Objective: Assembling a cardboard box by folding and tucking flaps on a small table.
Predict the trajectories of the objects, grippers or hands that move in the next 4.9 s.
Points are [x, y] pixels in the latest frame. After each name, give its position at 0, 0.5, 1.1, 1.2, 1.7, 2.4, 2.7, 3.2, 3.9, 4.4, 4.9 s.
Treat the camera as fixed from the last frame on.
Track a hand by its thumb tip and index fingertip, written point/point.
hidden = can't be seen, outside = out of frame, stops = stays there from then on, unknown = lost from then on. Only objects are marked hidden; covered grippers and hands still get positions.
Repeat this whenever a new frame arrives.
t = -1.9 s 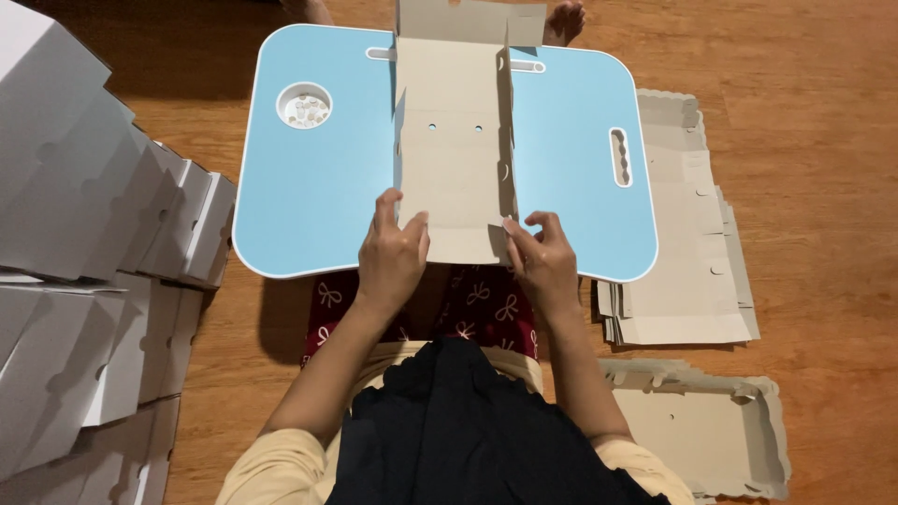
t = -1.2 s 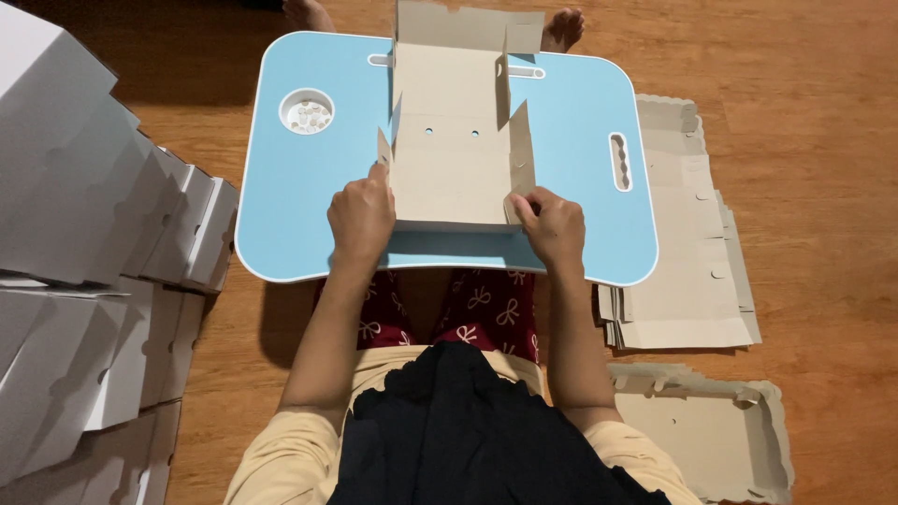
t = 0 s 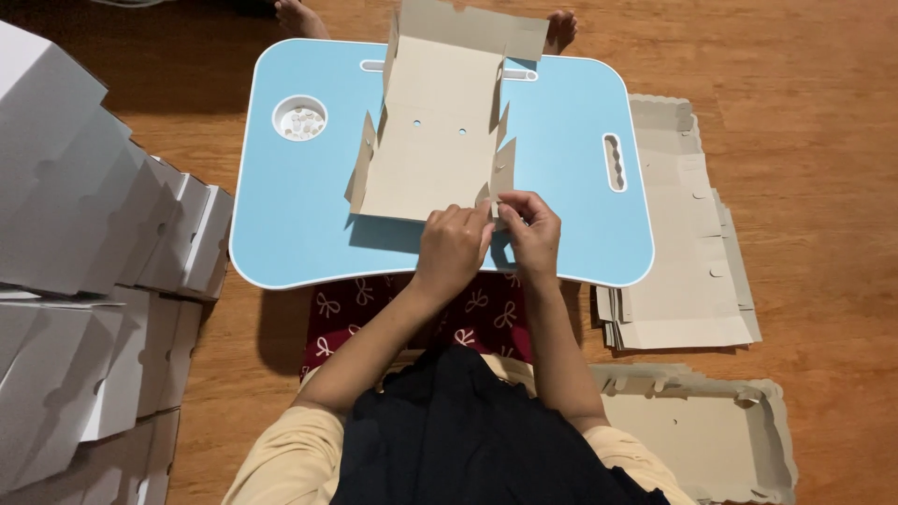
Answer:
white and brown folding cardboard box: [441, 123] [437, 123] [439, 121] [438, 123] [438, 121] [436, 126] [435, 125] [435, 123] [439, 125] [441, 120] [459, 120]
left hand: [494, 229]/[486, 217] [492, 224]/[492, 213] [488, 223]/[495, 210] [486, 221]/[493, 208] [481, 222]/[490, 207] [470, 220]/[475, 201] [462, 215]/[470, 195] [458, 209]/[465, 189] [470, 214]/[478, 191] [448, 214]/[469, 183] [393, 200]/[385, 173]
right hand: [501, 207]/[502, 195] [494, 209]/[511, 184] [498, 205]/[516, 181] [496, 207]/[513, 181] [501, 205]/[520, 180] [504, 204]/[518, 182] [490, 208]/[508, 177] [482, 207]/[481, 187] [477, 196]/[490, 182] [499, 197]/[504, 187] [459, 223]/[467, 200]

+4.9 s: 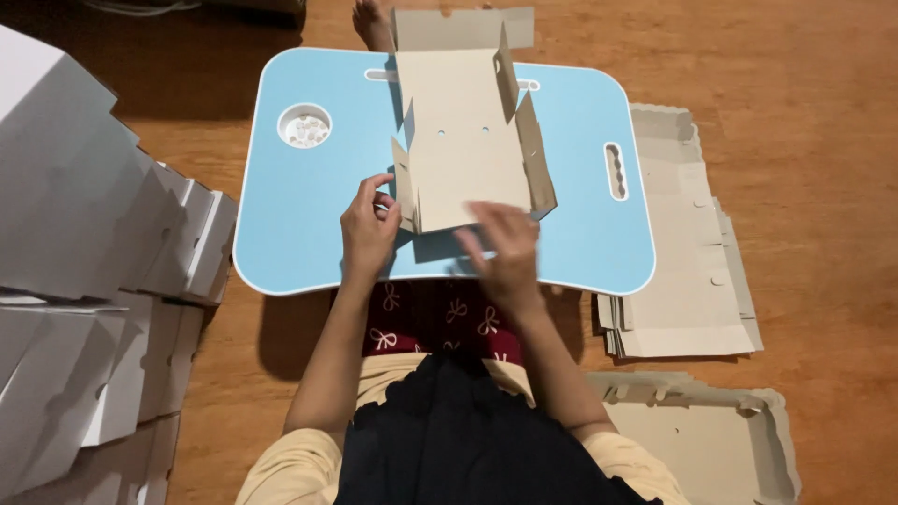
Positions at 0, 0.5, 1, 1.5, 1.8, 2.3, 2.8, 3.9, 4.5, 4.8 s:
left hand: [396, 207]/[389, 180] [404, 209]/[396, 180] [431, 194]/[422, 165] [430, 192]/[422, 163] [429, 192]/[421, 162] [432, 200]/[425, 172] [434, 208]/[426, 181] [433, 197]/[421, 168] [436, 203]/[442, 180] [437, 203]/[445, 178]
right hand: [462, 230]/[470, 208] [430, 217]/[430, 192] [463, 207]/[469, 169] [460, 207]/[462, 172] [460, 204]/[451, 176] [449, 198]/[444, 167] [452, 197]/[446, 166] [467, 194]/[457, 163] [473, 192]/[467, 166] [471, 191]/[467, 165]

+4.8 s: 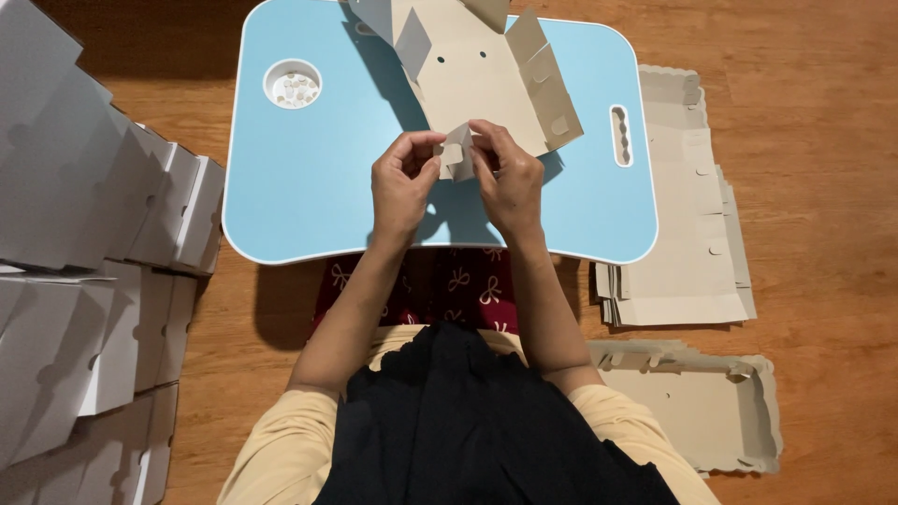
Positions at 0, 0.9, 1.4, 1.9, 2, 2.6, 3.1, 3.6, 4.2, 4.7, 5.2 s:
white and brown folding cardboard box: [466, 66] [461, 73] [467, 76] [468, 78] [466, 79] [462, 75] [460, 72] [454, 74] [459, 84] [460, 79] [446, 94]
left hand: [439, 162]/[447, 135] [450, 156]/[439, 143] [441, 159]/[427, 146] [437, 165]/[421, 140] [431, 166]/[413, 139] [428, 168]/[418, 165] [424, 161]/[409, 152] [430, 160]/[412, 155] [400, 155]/[405, 144] [436, 150]/[444, 142] [478, 84]/[484, 71]
right hand: [475, 149]/[471, 120] [453, 149]/[450, 129] [443, 155]/[434, 131] [454, 155]/[431, 130] [452, 156]/[427, 130] [442, 163]/[423, 135] [437, 159]/[419, 133] [424, 154]/[412, 133] [558, 62]/[552, 68] [529, 83]/[519, 85] [524, 103]/[516, 100]

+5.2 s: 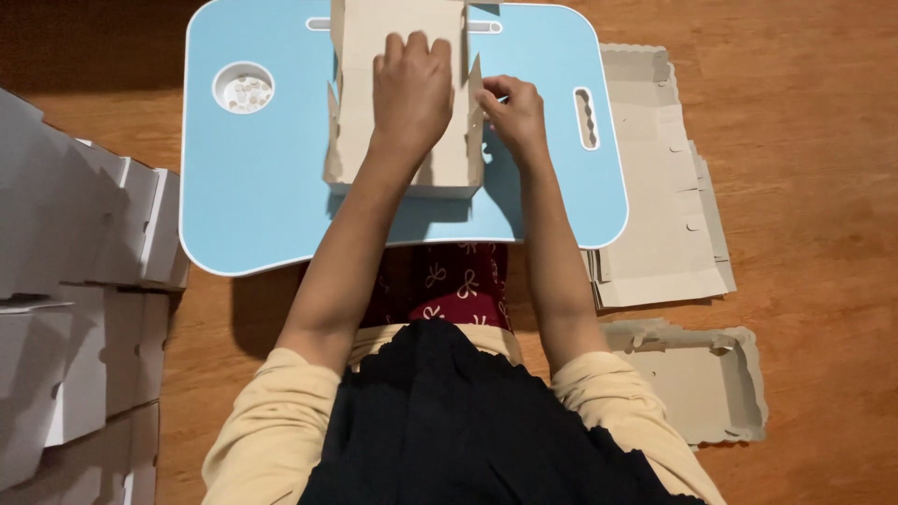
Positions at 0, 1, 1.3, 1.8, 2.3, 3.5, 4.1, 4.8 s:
white and brown folding cardboard box: [403, 91] [396, 98] [390, 109] [385, 108] [385, 103] [382, 94] [388, 98] [392, 99]
left hand: [434, 79]/[437, 65] [445, 96]/[449, 101] [437, 122]/[449, 118] [438, 121]/[450, 109] [439, 115]/[449, 103] [450, 134]/[458, 83] [320, 106]/[310, 87] [316, 128]/[314, 108]
right hand: [483, 95]/[475, 93] [484, 132]/[484, 137] [475, 126]/[472, 137] [462, 117]/[481, 132] [457, 113]/[471, 128] [463, 107]/[461, 85] [469, 102]/[471, 85] [363, 118]/[347, 100]

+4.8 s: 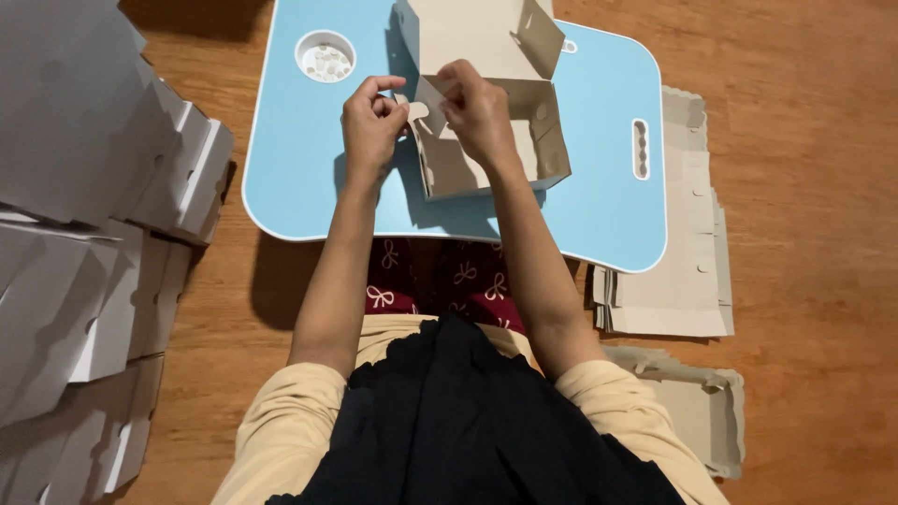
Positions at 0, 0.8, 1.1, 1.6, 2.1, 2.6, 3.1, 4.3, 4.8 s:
left hand: [403, 105]/[405, 86] [434, 112]/[434, 96] [435, 112]/[435, 95] [429, 112]/[417, 93] [413, 96]/[404, 83] [410, 52]/[385, 48] [430, 63]/[435, 34] [593, 36]/[605, 23] [524, 54]/[543, 60]
right hand: [450, 104]/[441, 84] [466, 120]/[451, 105] [459, 123]/[446, 98] [439, 133]/[435, 113] [466, 116]/[452, 97] [568, 49]/[542, 42] [581, 67]/[595, 16] [525, 89]/[575, 25] [547, 92]/[571, 41]

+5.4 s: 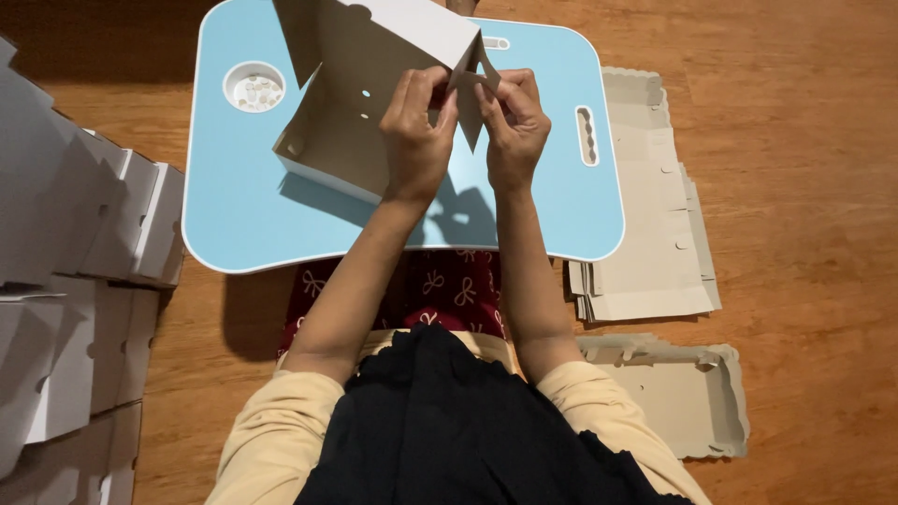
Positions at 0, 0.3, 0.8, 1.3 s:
left hand: [450, 85]/[450, 81] [448, 83]/[450, 79] [456, 86]/[458, 94] [458, 106]/[475, 88]

